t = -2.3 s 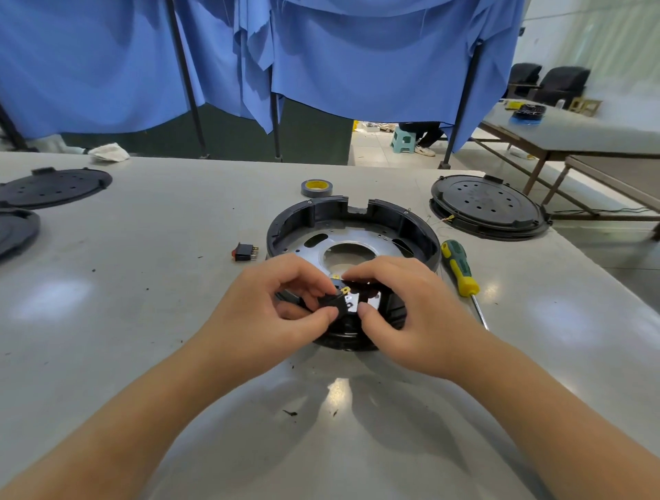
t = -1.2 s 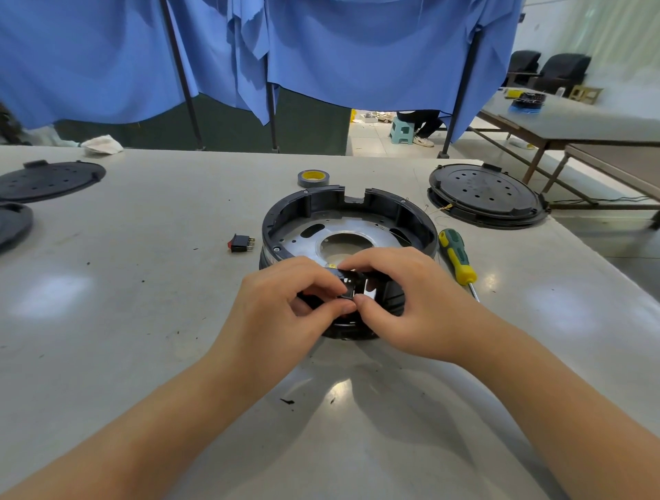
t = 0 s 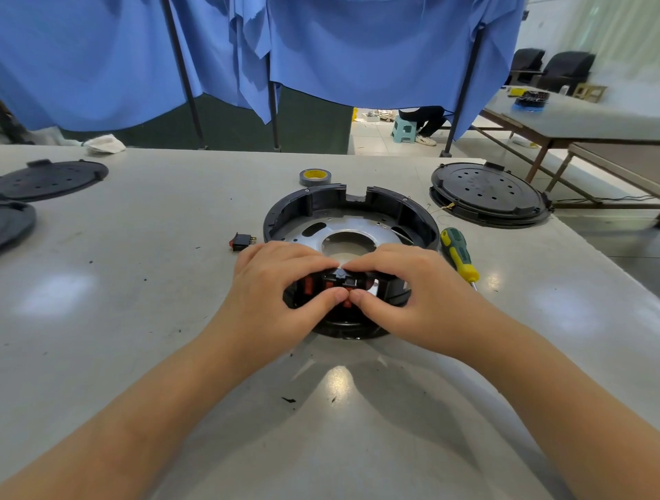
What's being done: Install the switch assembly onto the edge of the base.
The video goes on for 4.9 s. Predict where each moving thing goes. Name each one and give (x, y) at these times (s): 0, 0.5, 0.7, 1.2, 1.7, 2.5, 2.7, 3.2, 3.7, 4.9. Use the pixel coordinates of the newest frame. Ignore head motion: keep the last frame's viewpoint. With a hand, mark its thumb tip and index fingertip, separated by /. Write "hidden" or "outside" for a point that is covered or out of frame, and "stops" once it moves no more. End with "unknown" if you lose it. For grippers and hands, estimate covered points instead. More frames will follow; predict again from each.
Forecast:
black and red rocker switch: (241, 241) (241, 241) (241, 241) (241, 241) (241, 241) (245, 242) (247, 242) (238, 208) (369, 264) (360, 288)
left hand: (346, 288)/(346, 266) (343, 280)/(346, 264) (338, 297)/(344, 267) (340, 296)/(340, 270) (343, 279)/(342, 266) (247, 254)/(242, 228) (246, 247)/(244, 252) (258, 214)/(242, 200) (360, 281)/(379, 245) (373, 289)/(364, 277)
right hand: (351, 290)/(335, 267) (358, 288)/(335, 267) (358, 300)/(335, 269) (357, 297)/(340, 255) (351, 282)/(342, 248) (350, 285)/(339, 262) (351, 285)/(338, 264) (360, 272)/(360, 262) (353, 269)/(361, 258) (388, 254)/(369, 267)

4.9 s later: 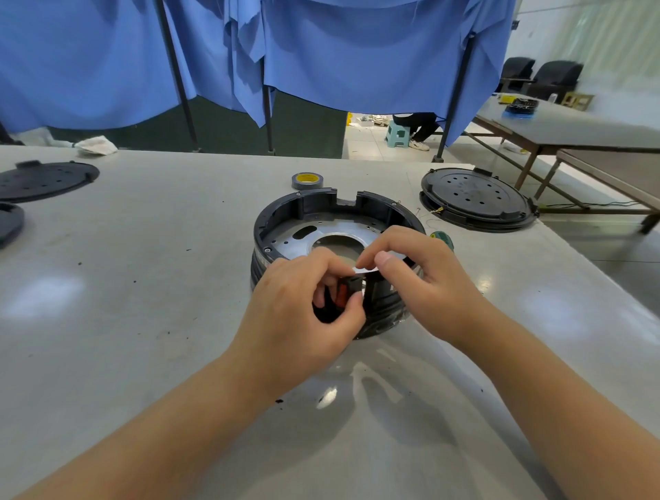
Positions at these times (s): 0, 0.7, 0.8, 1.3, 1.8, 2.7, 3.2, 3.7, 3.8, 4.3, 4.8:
black and red rocker switch: (348, 290) (357, 306) (358, 306) (358, 304) (360, 297) stops
left hand: (361, 291)/(353, 279) (377, 315)/(351, 298) (377, 313)/(353, 296) (378, 308)/(352, 296) (384, 308)/(348, 281) (352, 287)/(359, 271) (355, 282)/(365, 269) (352, 305)/(357, 271) (354, 305)/(358, 270) (352, 302)/(353, 273) (338, 282)/(353, 264)
right hand: (376, 257)/(358, 269) (382, 253)/(361, 271) (381, 254)/(360, 271) (378, 257)/(359, 270) (376, 256)/(358, 270) (359, 284)/(360, 271) (361, 283)/(356, 268) (367, 303)/(354, 276) (366, 304)/(355, 276) (366, 299)/(349, 269) (357, 281)/(351, 263)

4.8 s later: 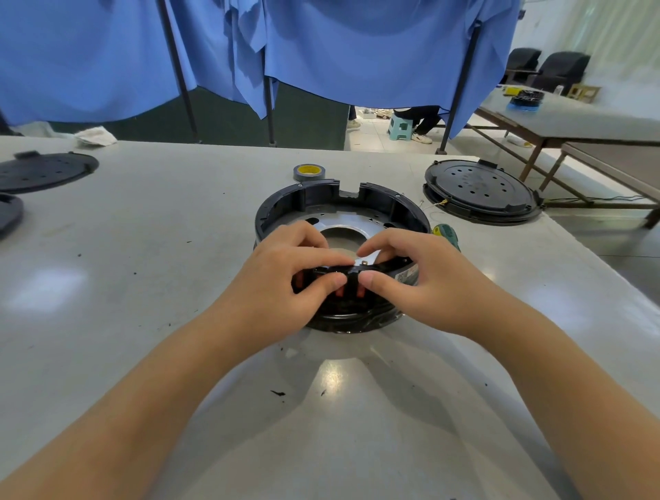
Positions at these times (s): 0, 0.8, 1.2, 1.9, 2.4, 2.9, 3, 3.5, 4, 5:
round black base with metal plate: (341, 252) (327, 262) (320, 264) (320, 266) (316, 270) (315, 270) (313, 269) (314, 268) (312, 270) (314, 277)
black and red rocker switch: (360, 286) (241, 252) (241, 252) (241, 252) (241, 252) (241, 252) (241, 252) (241, 252) (241, 252) hidden
small black power socket: hidden hidden (418, 223) (418, 223) (418, 223) (418, 223) (418, 223) (421, 228) (418, 232) (384, 220)
left hand: (340, 274)/(355, 255) (341, 279)/(328, 257) (389, 304)/(363, 290) (349, 262)/(325, 288) (320, 246)/(287, 283) (335, 251)/(305, 285) (363, 272)/(336, 293) (362, 274)/(330, 301) (356, 276)/(322, 304) (357, 217)/(365, 215)
right hand: (359, 273)/(353, 254) (378, 258)/(394, 279) (373, 255)/(370, 277) (393, 237)/(388, 268) (388, 235)/(395, 265) (357, 249)/(384, 282) (349, 251)/(369, 282) (418, 224)/(411, 212) (416, 232)/(420, 224) (389, 226)/(387, 222)

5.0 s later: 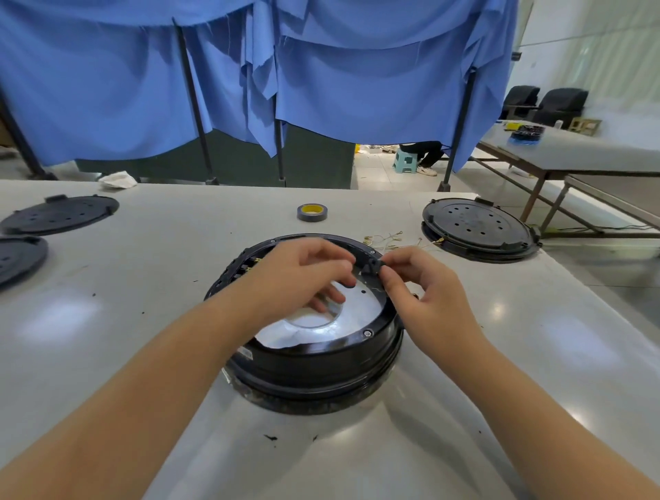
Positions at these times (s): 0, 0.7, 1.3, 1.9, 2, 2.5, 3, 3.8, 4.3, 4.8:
small black power socket: (371, 268) (372, 276) (387, 283) (386, 283) (385, 283) (385, 282) (385, 288) (386, 287) (387, 287) (385, 296)
left hand: (348, 263)/(357, 260) (372, 267)/(379, 281) (386, 274)/(388, 275) (386, 275)/(388, 277) (386, 274)/(388, 277) (391, 274)/(388, 276) (392, 269)/(384, 283) (393, 269)/(384, 284) (392, 273)/(383, 285) (387, 284)/(380, 291)
right hand: (379, 270)/(376, 267) (382, 274)/(375, 261) (390, 268)/(386, 264) (390, 269)/(389, 262) (390, 270)/(388, 261) (389, 275)/(392, 268) (391, 271)/(392, 263) (390, 272)/(388, 260) (388, 277)/(382, 258) (389, 289)/(383, 264)

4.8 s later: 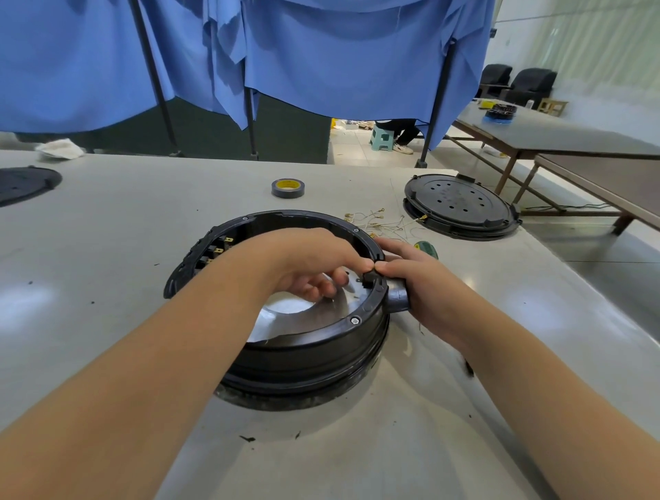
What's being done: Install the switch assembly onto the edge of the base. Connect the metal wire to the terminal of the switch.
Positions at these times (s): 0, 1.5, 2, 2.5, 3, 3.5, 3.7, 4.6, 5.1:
round black base with metal plate: (287, 306) (288, 306) (300, 304) stops
white wire with brass terminals: (371, 220) (371, 220) (371, 220) (371, 220) (359, 216) (370, 211) (375, 213) (382, 189) (405, 116)
left hand: (372, 264)/(364, 272) (301, 219)/(301, 219) (242, 240)/(244, 216) (239, 238)/(236, 210) (235, 238)/(232, 209) (237, 240)/(235, 213) (237, 241)/(235, 214) (236, 240)/(235, 219) (236, 240)/(238, 219)
right hand: (373, 270)/(366, 243) (377, 262)/(367, 236) (394, 255)/(380, 233) (373, 214)/(369, 205) (378, 225)/(368, 226) (379, 211)/(377, 207) (389, 222)/(379, 211) (410, 184)/(401, 186) (438, 129)/(429, 129)

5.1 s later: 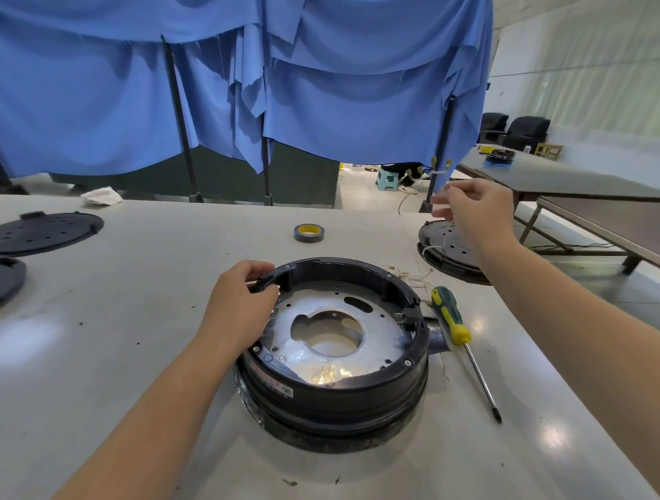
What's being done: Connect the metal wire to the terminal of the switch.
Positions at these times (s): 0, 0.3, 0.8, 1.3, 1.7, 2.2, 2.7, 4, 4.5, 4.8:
round black base with metal plate: (332, 347) (333, 347) (333, 348) (338, 349) (351, 359) (360, 362) (361, 360) (364, 366) stops
white wire with brass terminals: (428, 183) (374, 192) (300, 326) (307, 345) (318, 353) (329, 354) (319, 338) (315, 353) stops
left hand: (272, 285)/(273, 265) (272, 282)/(275, 264) (269, 282)/(279, 265) (266, 287)/(278, 267) (275, 294)/(288, 270) (282, 299)/(299, 271) (282, 298)/(298, 269) (281, 301)/(299, 272) stops
right hand: (452, 188)/(444, 187) (395, 191)/(400, 200) (312, 331)/(316, 331) (311, 309)/(322, 315) (307, 317)/(315, 317) (316, 324)/(314, 324) (321, 311)/(313, 312) (307, 345)/(311, 345) (303, 348)/(315, 352) (302, 350)/(307, 354)

